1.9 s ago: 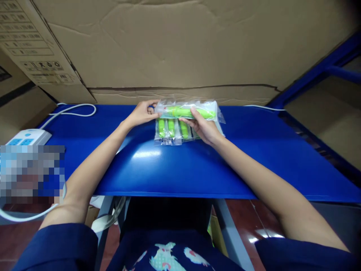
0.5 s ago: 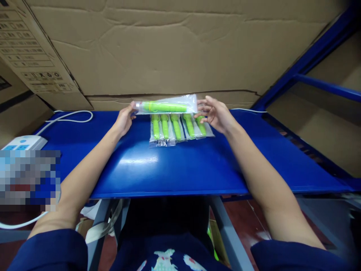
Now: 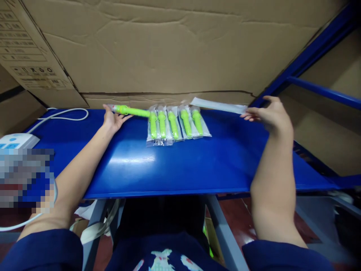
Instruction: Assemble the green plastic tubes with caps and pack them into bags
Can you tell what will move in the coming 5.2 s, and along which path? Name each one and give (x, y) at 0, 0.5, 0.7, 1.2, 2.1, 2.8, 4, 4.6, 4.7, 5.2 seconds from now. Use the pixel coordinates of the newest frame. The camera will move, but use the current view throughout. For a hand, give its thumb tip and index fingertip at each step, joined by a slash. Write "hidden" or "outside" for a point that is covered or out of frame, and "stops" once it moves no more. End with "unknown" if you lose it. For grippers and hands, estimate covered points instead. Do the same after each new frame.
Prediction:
green tube with clear cap: (130, 111) (129, 122) (128, 120) (116, 123) (129, 127) stops
green tube with clear cap: (153, 123) (153, 123) (153, 123) (142, 124) (168, 136) (165, 132) (165, 131) (168, 124) (167, 126) (169, 124)
clear plastic bag: (219, 106) (225, 121) (229, 129) stops
clear plastic bag: (152, 125) (152, 125) (152, 125) (142, 127) (171, 139) (170, 137) (168, 135) (169, 126) (166, 127) (169, 126)
left hand: (106, 95)/(123, 102) (134, 121)/(125, 105) (134, 121)/(128, 105) (138, 117)/(138, 113) (150, 126)/(145, 125) (149, 120)/(150, 115) unknown

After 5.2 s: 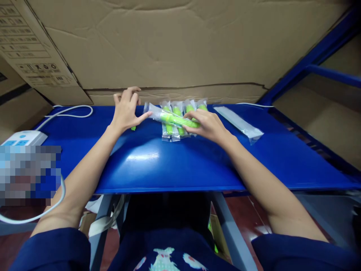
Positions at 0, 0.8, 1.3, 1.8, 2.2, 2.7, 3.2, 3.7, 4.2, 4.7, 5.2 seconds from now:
green tube with clear cap: (175, 119) (166, 111) (131, 113) (134, 118) (136, 121) stops
green tube with clear cap: (169, 123) (169, 123) (169, 123) (169, 123) (164, 125) (165, 127) (179, 118) (172, 115) (146, 114) (149, 129) (141, 132)
clear plastic bag: (175, 120) (176, 115) (227, 103) (229, 109) (232, 115) (232, 115) (232, 115) (232, 115) (232, 115) hidden hidden
clear plastic bag: (169, 124) (169, 124) (169, 124) (169, 124) (165, 127) (167, 130) (180, 121) (181, 117) (234, 108) (230, 112) (230, 112)
clear plastic bag: (179, 119) (179, 119) (179, 119) (179, 119) (179, 119) (179, 119) (179, 119) (179, 119) (179, 119) (179, 119) (173, 124)
left hand: (148, 112)/(144, 106) (144, 105)/(145, 103) (119, 87)/(130, 97) unknown
right hand: (185, 125)/(184, 121) (188, 125)/(189, 119) (227, 111)/(237, 109) (207, 103)/(213, 105) (167, 134)/(169, 138) (173, 136)/(173, 130) (188, 127)/(187, 120) (197, 126)/(195, 119) (240, 115)/(248, 115) (190, 110)/(196, 105) (176, 127)/(178, 123)

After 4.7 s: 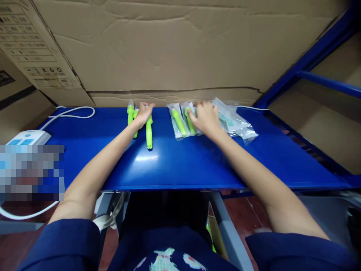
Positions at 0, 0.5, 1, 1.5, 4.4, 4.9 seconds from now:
green tube with clear cap: (149, 130) (146, 120) stops
green tube with clear cap: (178, 121) (173, 122) (185, 124) (193, 122) (165, 116) (165, 114)
clear plastic bag: (179, 123) (174, 125) (189, 127) (197, 127) (238, 118) hidden
left hand: (153, 104)/(151, 102) (163, 112)/(160, 108) (161, 108)/(162, 110) (165, 113)/(162, 109) (172, 111)/(171, 102) (184, 107)/(189, 103)
right hand: (189, 112)/(194, 108) (175, 128)/(178, 125) (189, 132)/(192, 127) (193, 133)/(192, 126) (226, 120)/(246, 106) (204, 106)/(213, 104)

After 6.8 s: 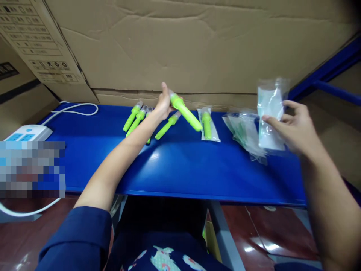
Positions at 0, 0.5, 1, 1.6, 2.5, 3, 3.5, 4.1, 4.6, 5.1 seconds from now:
green plastic tube: (185, 111) (182, 130) (180, 127) (176, 121) (176, 121) (176, 121) (176, 121) (176, 121) (176, 121) (177, 125)
green tube with clear cap: (207, 124) (207, 124) (207, 124) (178, 112) (173, 116) (161, 105) (144, 96) (164, 119) (168, 122) (160, 127)
clear plastic bag: (271, 117) (249, 122) (247, 128) (247, 128) (247, 128) (247, 128) (247, 128) hidden hidden hidden
clear plastic bag: (209, 126) (209, 126) (208, 126) (184, 118) (177, 121) (179, 119) (247, 85) (244, 128) (249, 124) (259, 128)
clear plastic cap: (172, 94) hidden hidden hidden (194, 116) (194, 116) (194, 116) (194, 116) (194, 116) (183, 119)
left hand: (164, 82)/(177, 91) (193, 114)/(183, 107) (184, 111)/(180, 102) (166, 106)/(163, 105) (162, 112)/(161, 114) (155, 85)/(157, 91) (135, 75)/(146, 76) (177, 112)/(176, 102) (178, 116)/(175, 103) (168, 116)/(167, 112)
right hand: (260, 120)/(277, 97) (238, 118)/(248, 111) (196, 127)/(202, 113) (189, 127)/(184, 108) (183, 133)/(181, 118) (185, 132)/(184, 117) (238, 111)/(259, 86) (225, 132)/(247, 130) (233, 121)/(244, 108) (182, 126)/(178, 127)

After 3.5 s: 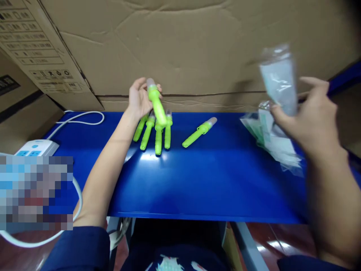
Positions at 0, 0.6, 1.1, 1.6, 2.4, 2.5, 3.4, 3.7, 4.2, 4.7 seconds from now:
green plastic tube: (199, 132) (199, 132) (199, 132) (201, 138) (221, 111) (229, 115) (238, 115) (241, 116) (240, 120) (240, 122)
green tube with clear cap: (157, 104) (179, 129) (182, 130) (173, 136) (167, 131) stops
clear plastic bag: (279, 84) (266, 131) (276, 128) (287, 131) stops
clear plastic cap: (212, 121) (212, 121) (212, 121) (202, 126) (179, 135) (178, 135) (179, 129) (183, 115) (175, 110) (173, 110)
small white insert: hidden hidden hidden hidden hidden hidden (184, 119) (186, 118) (190, 110) (190, 110)
green plastic loop: hidden hidden hidden hidden (192, 119) (194, 123) (207, 115) (208, 115) (206, 120) (204, 124)
left hand: (144, 79)/(156, 79) (190, 117)/(187, 105) (190, 121)/(186, 106) (180, 121)/(178, 116) (197, 123)/(189, 130) (198, 122)/(192, 130) (187, 126)/(186, 121) (183, 122)/(182, 108) (171, 115)/(170, 103) (179, 107)/(181, 101)
right hand: (265, 114)/(293, 85) (243, 135)/(269, 131) (255, 123)/(267, 108) (197, 131)/(192, 133) (194, 113)/(190, 115) (203, 110)/(191, 113) (230, 110)/(233, 108) (230, 113)/(233, 110) (227, 114)/(232, 112) (223, 117)/(229, 114)

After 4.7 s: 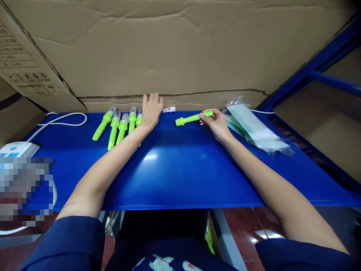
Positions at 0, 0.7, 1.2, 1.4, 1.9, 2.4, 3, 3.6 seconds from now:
green plastic tube: (195, 118) (192, 119) (190, 121) (187, 122) (181, 127) (176, 126) (175, 122) (186, 115)
green plastic loop: (182, 121) (180, 123) (178, 123) (175, 122) (169, 128) (162, 118) stops
left hand: (159, 106)/(161, 101) (166, 107)/(165, 104) (181, 113)/(176, 109) (180, 129)/(176, 127) (167, 131)/(168, 128) (160, 122)/(162, 121) (156, 117)/(158, 117) (156, 119)/(155, 121)
right hand: (197, 115)/(203, 112) (195, 116)/(201, 114) (195, 117)/(199, 117) (194, 115)/(195, 121) (185, 122)/(191, 127) (174, 134)/(186, 131) (179, 131)/(188, 128) (191, 121)/(197, 121)

